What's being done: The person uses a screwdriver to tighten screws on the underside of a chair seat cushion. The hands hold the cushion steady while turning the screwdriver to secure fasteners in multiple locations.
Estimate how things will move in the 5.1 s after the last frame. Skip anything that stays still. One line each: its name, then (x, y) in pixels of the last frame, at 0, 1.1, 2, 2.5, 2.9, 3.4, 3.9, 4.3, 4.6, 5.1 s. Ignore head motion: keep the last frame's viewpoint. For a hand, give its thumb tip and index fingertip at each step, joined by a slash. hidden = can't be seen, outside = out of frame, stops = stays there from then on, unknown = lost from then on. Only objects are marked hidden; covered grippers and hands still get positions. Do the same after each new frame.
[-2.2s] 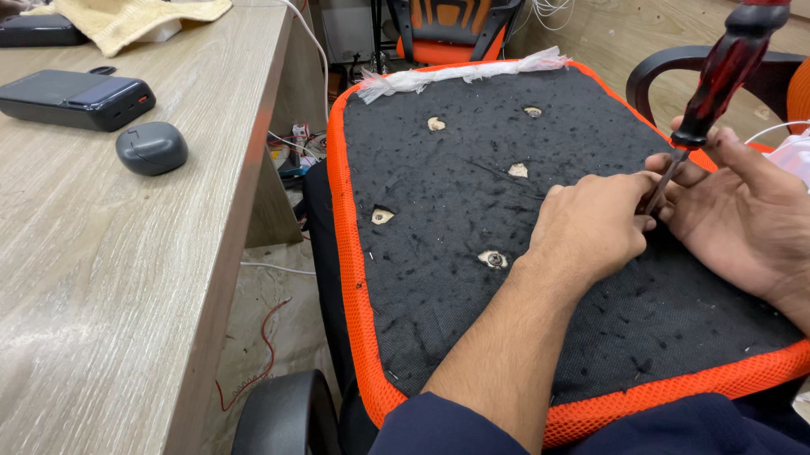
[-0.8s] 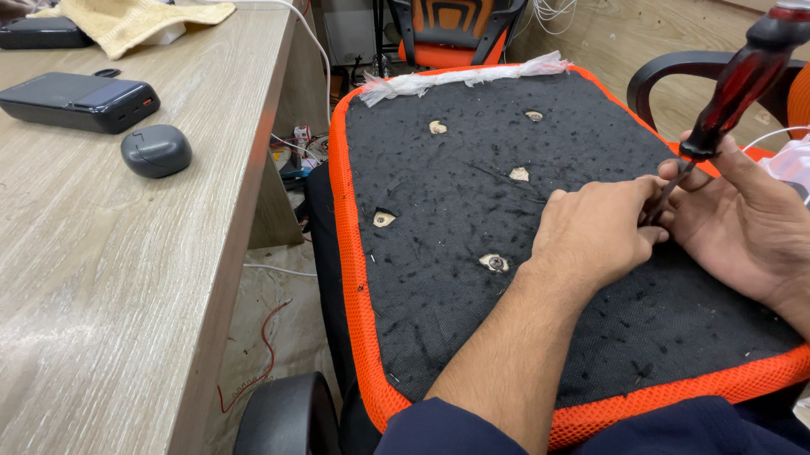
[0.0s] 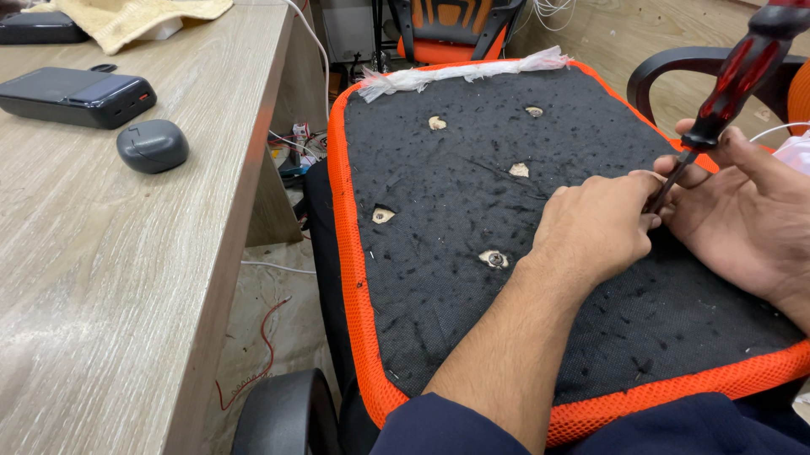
right hand: (740, 134)/(686, 134) (732, 130)/(693, 145) (735, 135)/(687, 140) (729, 132)/(704, 152) (721, 140)/(700, 160) (715, 141)/(698, 160) (731, 132)/(690, 147) (735, 129)/(688, 140) (740, 128)/(703, 151) (726, 131)/(691, 149)

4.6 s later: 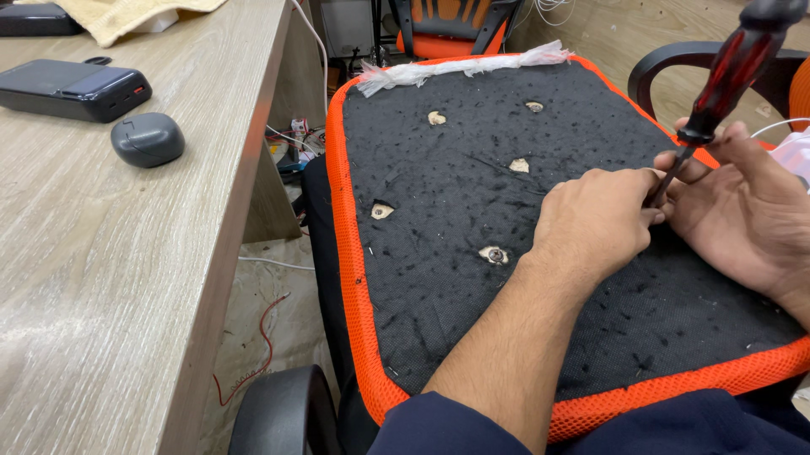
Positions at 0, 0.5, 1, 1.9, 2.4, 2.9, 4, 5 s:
right hand: (741, 124)/(704, 147) (727, 127)/(692, 144) (723, 141)/(700, 149) (730, 133)/(701, 148) stops

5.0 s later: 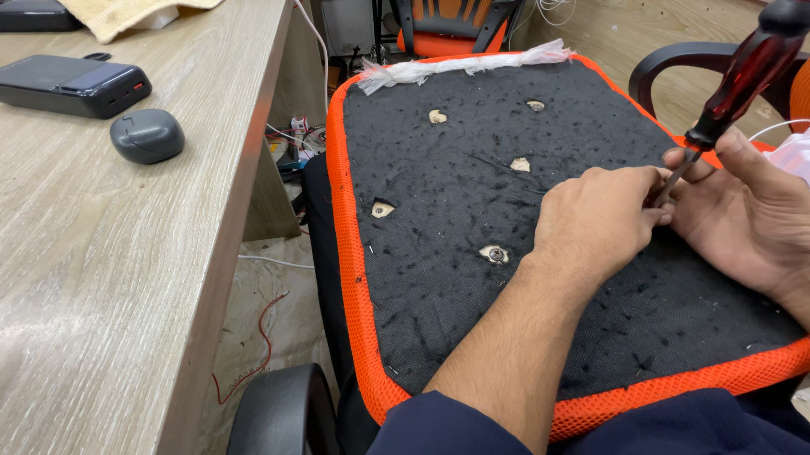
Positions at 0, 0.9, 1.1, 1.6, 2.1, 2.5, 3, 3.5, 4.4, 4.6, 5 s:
left hand: (670, 217)/(657, 200) (649, 228)/(655, 197) (655, 230)/(656, 196) (653, 226)/(660, 193) (657, 227)/(656, 204) (653, 226)/(651, 205) (665, 219)/(653, 205) (668, 212)/(652, 203) stops

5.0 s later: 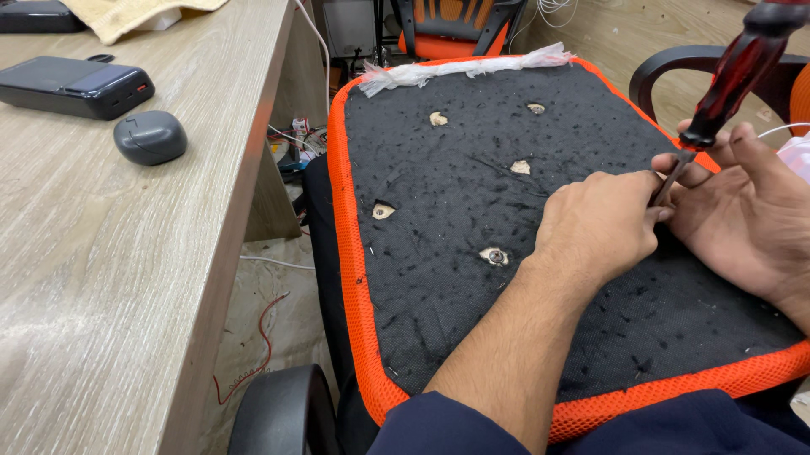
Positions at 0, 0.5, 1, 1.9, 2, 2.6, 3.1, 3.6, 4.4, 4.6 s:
right hand: (747, 133)/(701, 140) (735, 135)/(701, 145) (720, 134)/(693, 155) (727, 127)/(697, 148) (725, 131)/(698, 155) (741, 132)/(698, 139) (741, 133)/(695, 137) (739, 127)/(699, 147) (727, 134)/(697, 161) (733, 131)/(705, 150)

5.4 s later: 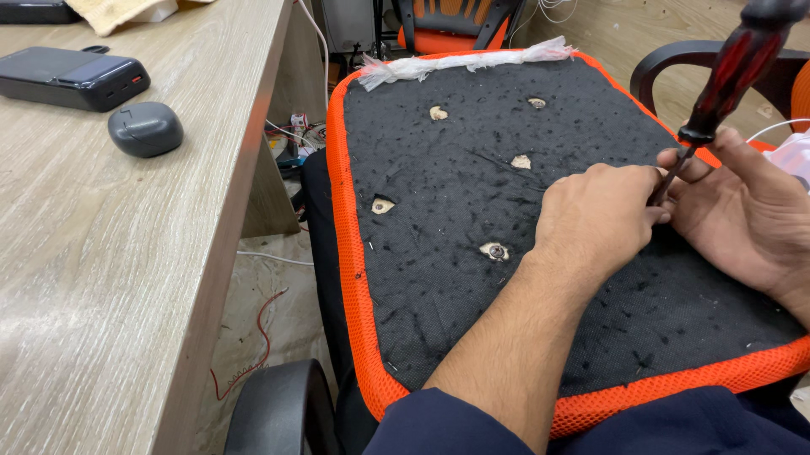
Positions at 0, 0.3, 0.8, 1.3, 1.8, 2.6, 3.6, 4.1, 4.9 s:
red and black screwdriver: (716, 100) (718, 103) (730, 100) (721, 104) (723, 104) (727, 102) (722, 100) (704, 106) (680, 111)
left hand: (666, 215)/(647, 204) (663, 217)/(648, 200) (660, 219)/(654, 197) (669, 218)/(648, 206) (674, 208)/(648, 199) (673, 210)/(665, 192) (670, 214)/(658, 199) (663, 218)/(648, 206) (647, 219)/(636, 214)
right hand: (726, 128)/(699, 154) (728, 129)/(700, 153) (739, 129)/(704, 136) (733, 132)/(704, 150) (730, 133)/(705, 146) (737, 128)/(704, 146) (733, 127)/(701, 143) (717, 134)/(684, 155) (702, 146)/(670, 151)

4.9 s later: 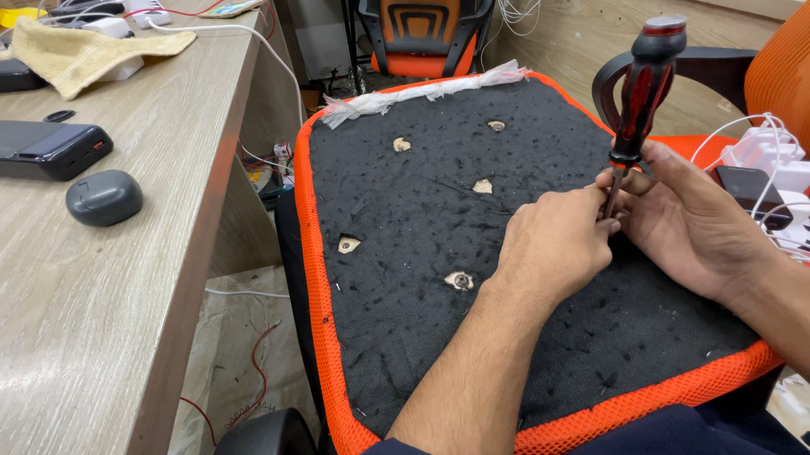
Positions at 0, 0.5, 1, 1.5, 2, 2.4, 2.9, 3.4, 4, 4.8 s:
red and black screwdriver: (635, 120) (651, 116) (644, 112) (646, 114) (658, 116) stops
left hand: (617, 226)/(607, 221) (619, 229)/(604, 216) (617, 228)/(606, 216) (612, 235)/(605, 216) (604, 238)/(604, 214) (612, 236)/(608, 219) (623, 223)/(614, 212) (626, 221)/(612, 215) stops
right hand: (660, 151)/(631, 158) (662, 147)/(617, 152) (661, 143)/(640, 172) (660, 142)/(638, 168) (676, 143)/(632, 148) (661, 150)/(646, 177) (665, 150)/(648, 167) (671, 143)/(641, 162) (666, 142)/(643, 173) (660, 158)/(649, 169)

